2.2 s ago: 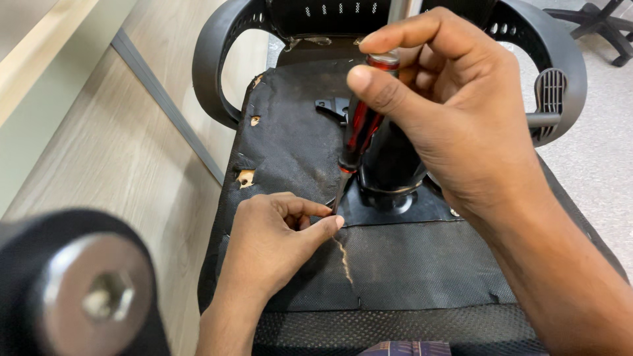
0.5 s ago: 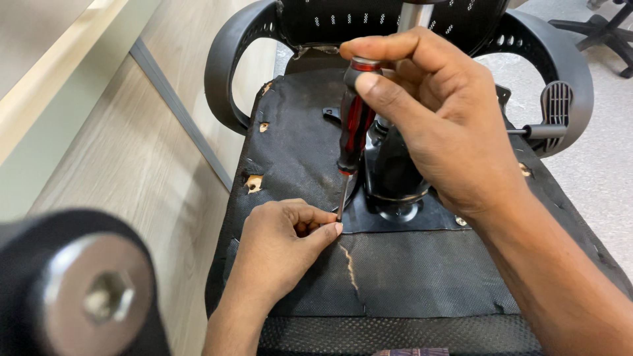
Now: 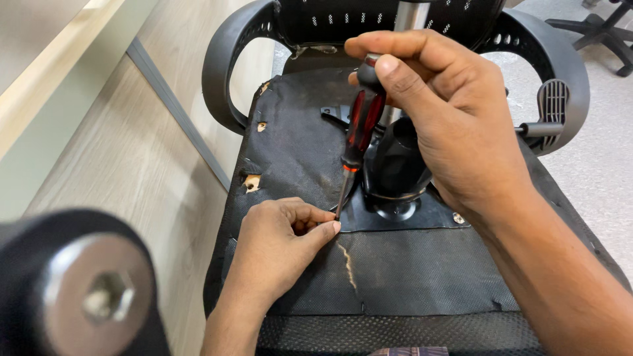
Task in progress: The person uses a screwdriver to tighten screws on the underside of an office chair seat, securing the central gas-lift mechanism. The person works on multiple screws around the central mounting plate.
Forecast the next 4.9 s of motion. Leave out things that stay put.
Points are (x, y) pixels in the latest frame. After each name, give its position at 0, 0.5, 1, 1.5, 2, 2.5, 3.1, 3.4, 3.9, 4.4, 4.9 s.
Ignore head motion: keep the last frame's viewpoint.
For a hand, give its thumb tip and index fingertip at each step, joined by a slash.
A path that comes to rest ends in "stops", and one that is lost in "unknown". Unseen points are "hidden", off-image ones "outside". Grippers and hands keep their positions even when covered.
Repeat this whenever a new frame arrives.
left hand: (340, 222)/(331, 216) (339, 224)/(331, 214) (339, 225)/(332, 216) (340, 224)/(331, 216) (340, 226)/(331, 218) (340, 226)/(331, 217) (335, 227)/(332, 213) (346, 224)/(344, 193) (338, 229)/(332, 203) stops
right hand: (383, 71)/(367, 54) (382, 58)/(377, 42) (363, 61)/(371, 46) (354, 68)/(363, 51) (358, 78)/(367, 51) (372, 76)/(363, 56) (376, 83)/(369, 60) (354, 86)/(379, 60) (357, 79)/(352, 52) (373, 78)/(364, 56) (390, 73)/(377, 56)

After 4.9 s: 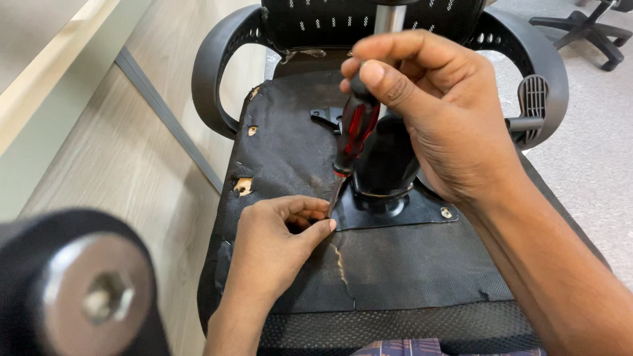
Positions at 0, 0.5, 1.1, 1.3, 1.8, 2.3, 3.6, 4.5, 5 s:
right hand: (369, 73)/(357, 58) (364, 73)/(354, 52) (362, 60)/(354, 55) (346, 72)/(348, 64) (346, 74)/(345, 64) (357, 66)/(360, 65) (355, 71)/(356, 72) (362, 74)/(359, 81) (353, 75)/(354, 80)

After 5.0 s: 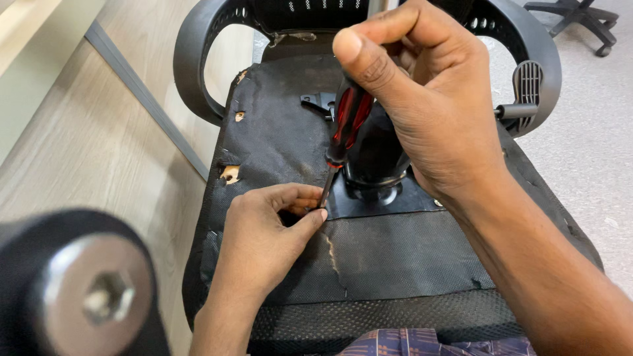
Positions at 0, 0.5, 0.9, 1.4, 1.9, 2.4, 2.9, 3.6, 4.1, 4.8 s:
red and black screwdriver: (346, 129) (346, 124) (344, 124) (344, 119) (337, 123) (345, 125) (345, 123) (337, 123) (336, 121) (329, 118)
right hand: (346, 48)/(347, 55) (348, 50)/(353, 44) (352, 44)/(350, 46) (346, 51)/(350, 41) (340, 60)/(348, 41) (352, 60)/(366, 41) (357, 61)/(354, 25) (326, 69)/(331, 24) (338, 51)/(338, 25) (346, 55)/(340, 35)

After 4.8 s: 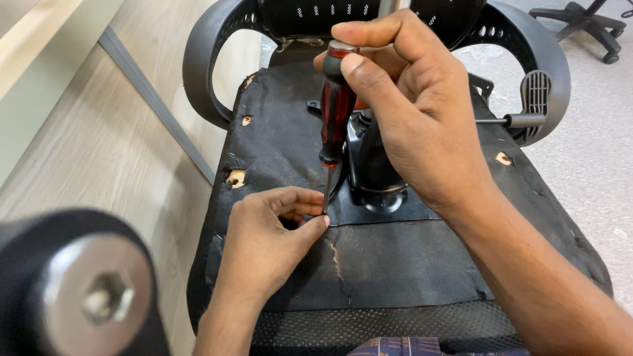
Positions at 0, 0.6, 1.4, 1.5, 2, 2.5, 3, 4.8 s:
red and black screwdriver: (334, 129) (342, 131) (348, 134) (348, 134) (337, 132) (337, 131) (333, 136) (442, 124)
left hand: (325, 220)/(319, 195) (326, 220)/(322, 196) (327, 222)/(319, 196) (326, 222)/(320, 196) (328, 220)/(320, 195) (330, 221)/(319, 193) (329, 216)/(323, 195) (333, 215)/(322, 213)
right hand: (352, 68)/(347, 49) (335, 70)/(354, 44) (341, 69)/(352, 37) (332, 70)/(354, 34) (344, 78)/(354, 49) (349, 84)/(359, 48) (326, 112)/(333, 45) (501, 16)/(489, 35)

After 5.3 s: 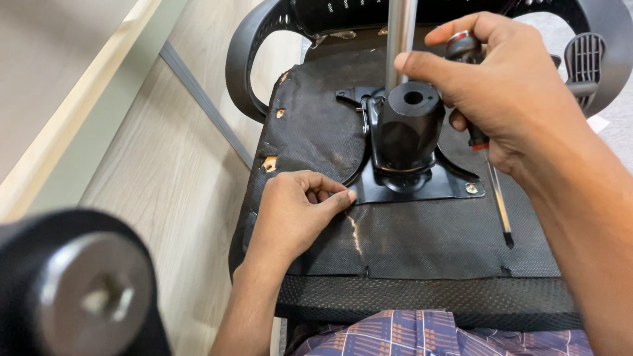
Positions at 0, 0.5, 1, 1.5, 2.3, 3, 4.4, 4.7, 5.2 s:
red and black screwdriver: (478, 136) (453, 87) (486, 76) (411, 106) (357, 108) (373, 111) (345, 110) (346, 108) (340, 115)
left hand: (351, 196)/(342, 193) (349, 195)/(346, 189) (356, 189)/(340, 194) (350, 195)/(346, 189) (351, 189)/(346, 176) stops
right hand: (407, 69)/(431, 50) (384, 120)/(416, 79) (417, 81)/(445, 43) (367, 30)/outside (349, 63)/(353, 17) (366, 63)/(349, 3) (333, 71)/(326, 25) (344, 51)/(332, 22) (320, 80)/(320, 30)

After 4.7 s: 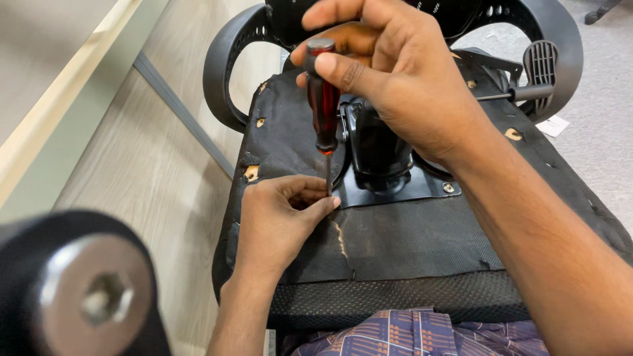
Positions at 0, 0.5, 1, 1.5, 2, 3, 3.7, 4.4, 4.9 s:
red and black screwdriver: (325, 119) (321, 126) (317, 126) (312, 125) (322, 124) (313, 122) (305, 128) (324, 123) (327, 122)
right hand: (321, 65)/(308, 38) (299, 92)/(297, 46) (295, 80)/(295, 46) (305, 71)/(299, 48) (299, 73)/(307, 42) (311, 58)/(302, 42) (293, 66)/(287, 45) (315, 60)/(314, 56) (325, 55)/(323, 46)

